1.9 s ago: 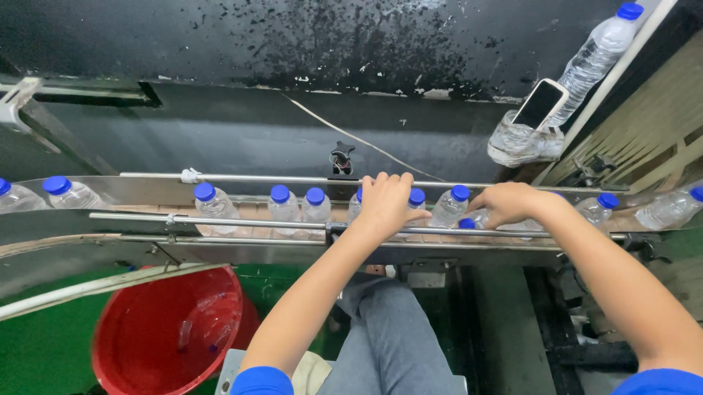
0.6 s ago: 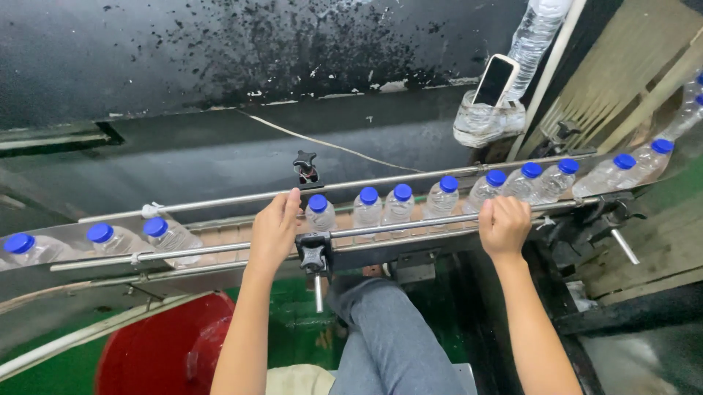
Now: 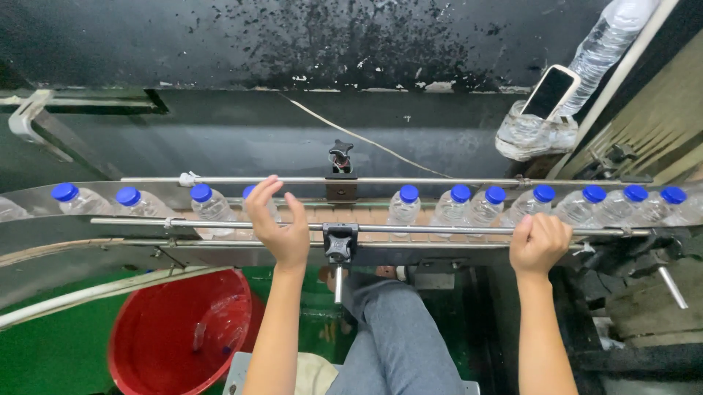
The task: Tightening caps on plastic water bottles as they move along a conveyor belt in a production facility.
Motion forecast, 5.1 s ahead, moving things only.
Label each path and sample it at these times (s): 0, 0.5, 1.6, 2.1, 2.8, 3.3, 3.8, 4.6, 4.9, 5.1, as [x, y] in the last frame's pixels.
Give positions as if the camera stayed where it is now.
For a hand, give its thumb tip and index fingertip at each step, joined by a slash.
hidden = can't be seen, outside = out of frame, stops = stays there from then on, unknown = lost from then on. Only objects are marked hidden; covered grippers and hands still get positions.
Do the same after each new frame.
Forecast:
left hand: [287, 192]/[282, 182] [347, 206]/[340, 188] unknown

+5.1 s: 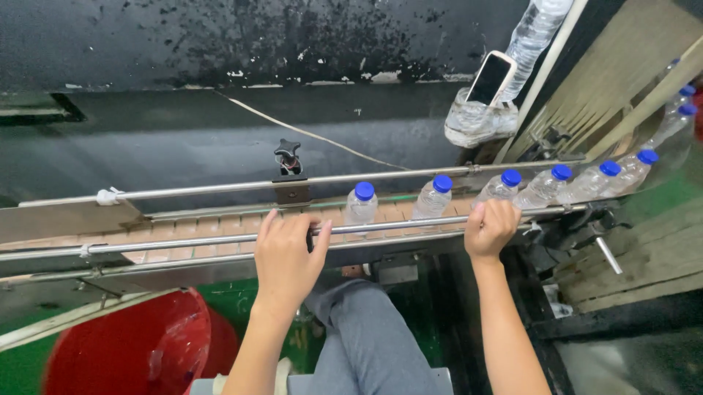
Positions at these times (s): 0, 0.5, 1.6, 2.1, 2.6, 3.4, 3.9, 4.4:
clear water bottle with blue cap: hidden hidden [38, 243] [38, 243] [38, 243] [320, 216] [350, 218] [346, 218]
left hand: [331, 226]/[317, 226] [334, 207]/[314, 226] [333, 212]/[314, 218] [286, 186]/[280, 194] [291, 190]/[256, 200] [350, 209]/[324, 179] [392, 207]/[363, 159] [390, 197]/[368, 174]
right hand: [481, 201]/[479, 225] [485, 201]/[480, 225] [431, 200]/[443, 213] [387, 193]/[391, 203] [391, 183]/[394, 194] [445, 163]/[430, 170] [354, 178]/[356, 170] [365, 157]/[376, 160]

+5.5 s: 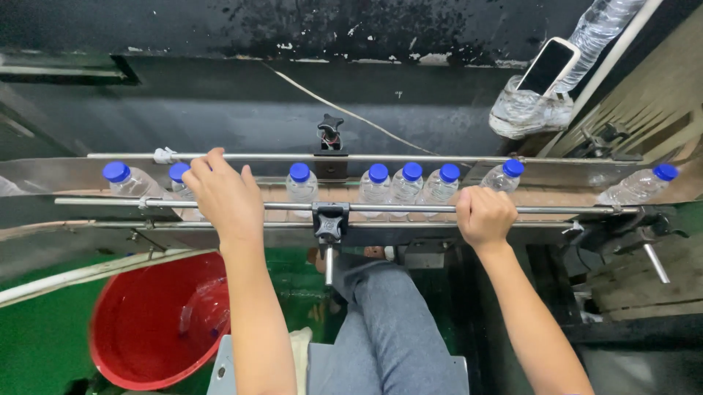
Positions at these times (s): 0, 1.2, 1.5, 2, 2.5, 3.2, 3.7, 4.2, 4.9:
clear water bottle with blue cap: hidden [416, 216] [410, 208] [437, 184] [485, 199] [591, 189] stops
clear water bottle with blue cap: [135, 187] [135, 187] [135, 187] [135, 187] [385, 184] [440, 196] [458, 170] outside outside
left hand: [243, 174]/[220, 156] [432, 211]/[419, 163] [418, 210]/[417, 156] [430, 188]/[384, 146] [392, 195]/[371, 174] [443, 205]/[435, 166] [415, 168]/[384, 139] [377, 172]/[363, 198] [373, 180]/[360, 209]
right hand: [462, 191]/[467, 211] [387, 183]/[400, 171] [403, 176]/[394, 162] [447, 138]/[463, 141] [458, 151]/[478, 145] [426, 157]/[434, 159] [473, 136]/[487, 142] [455, 192]/[467, 204] [465, 191]/[467, 216]

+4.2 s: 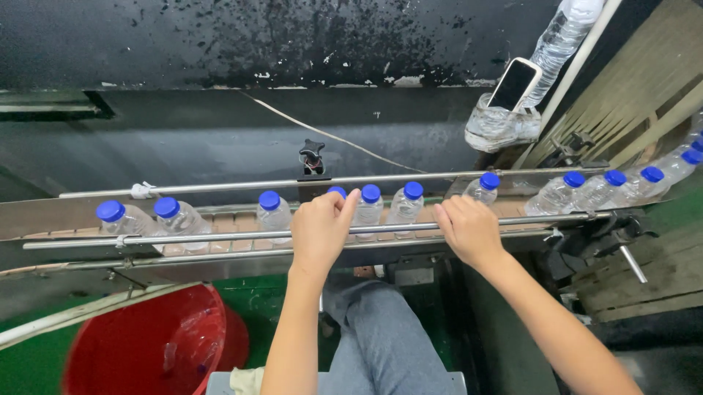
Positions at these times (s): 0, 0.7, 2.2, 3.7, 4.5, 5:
left hand: [357, 196]/[345, 222] [353, 204]/[343, 234] [357, 208]/[342, 237] [362, 215]/[335, 213] [362, 214]/[338, 211] [363, 213]/[343, 216]

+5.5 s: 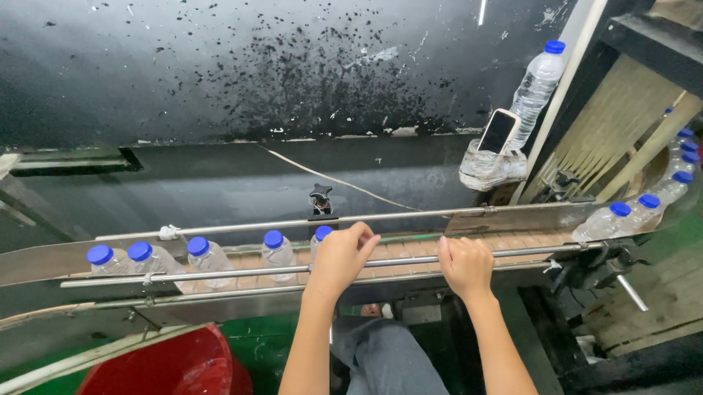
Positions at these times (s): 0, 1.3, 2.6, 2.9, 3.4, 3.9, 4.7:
clear water bottle with blue cap: [279, 257] [417, 241] [675, 204] stops
clear water bottle with blue cap: [211, 263] [211, 263] [440, 246] [475, 219] [453, 233] [447, 226] [582, 232]
clear water bottle with blue cap: hidden hidden [232, 272] [232, 272] [232, 272] [232, 272] [397, 245]
left hand: [375, 244]/[372, 243] [427, 258]/[412, 226] [396, 207]/[369, 188] [436, 251]/[409, 203] [427, 255]/[424, 221] [425, 251]/[402, 212] [377, 225]/[370, 209]
right hand: [444, 240]/[452, 266] [399, 232]/[408, 227] [430, 232]/[436, 220] [466, 197]/[472, 183] [443, 205]/[438, 197] [433, 196]/[435, 201] [395, 240]/[390, 222]

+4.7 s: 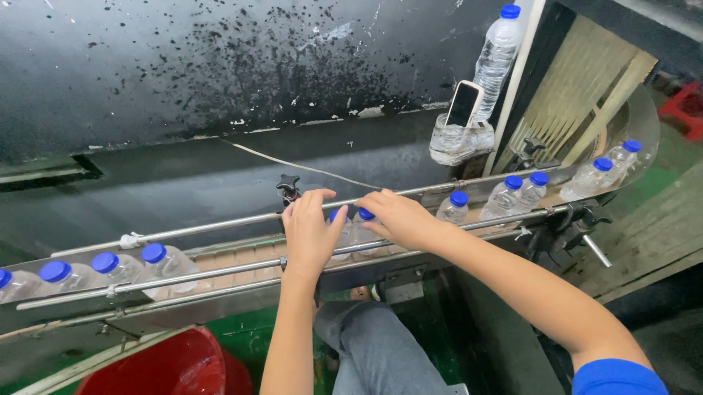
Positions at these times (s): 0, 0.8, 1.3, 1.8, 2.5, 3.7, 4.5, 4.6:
clear water bottle with blue cap: [339, 233] [323, 215] [328, 212] [377, 224] [554, 193] stops
clear water bottle with blue cap: [75, 281] [75, 281] [75, 281] [75, 281] [323, 237] [372, 199] [412, 230] [422, 233]
left hand: [343, 210]/[334, 194] [356, 236]/[343, 208] [329, 228]/[330, 200] [319, 192]/[302, 182] [286, 199]/[281, 182] [365, 228]/[359, 193] [305, 208]/[302, 194] [281, 205]/[285, 186]
right hand: [364, 223]/[358, 206] [375, 186]/[368, 161] [388, 176]/[378, 177] [386, 194]/[392, 192] [324, 232]/[316, 211] [390, 167]/[407, 179] [393, 212]/[405, 194] [375, 207]/[382, 188]

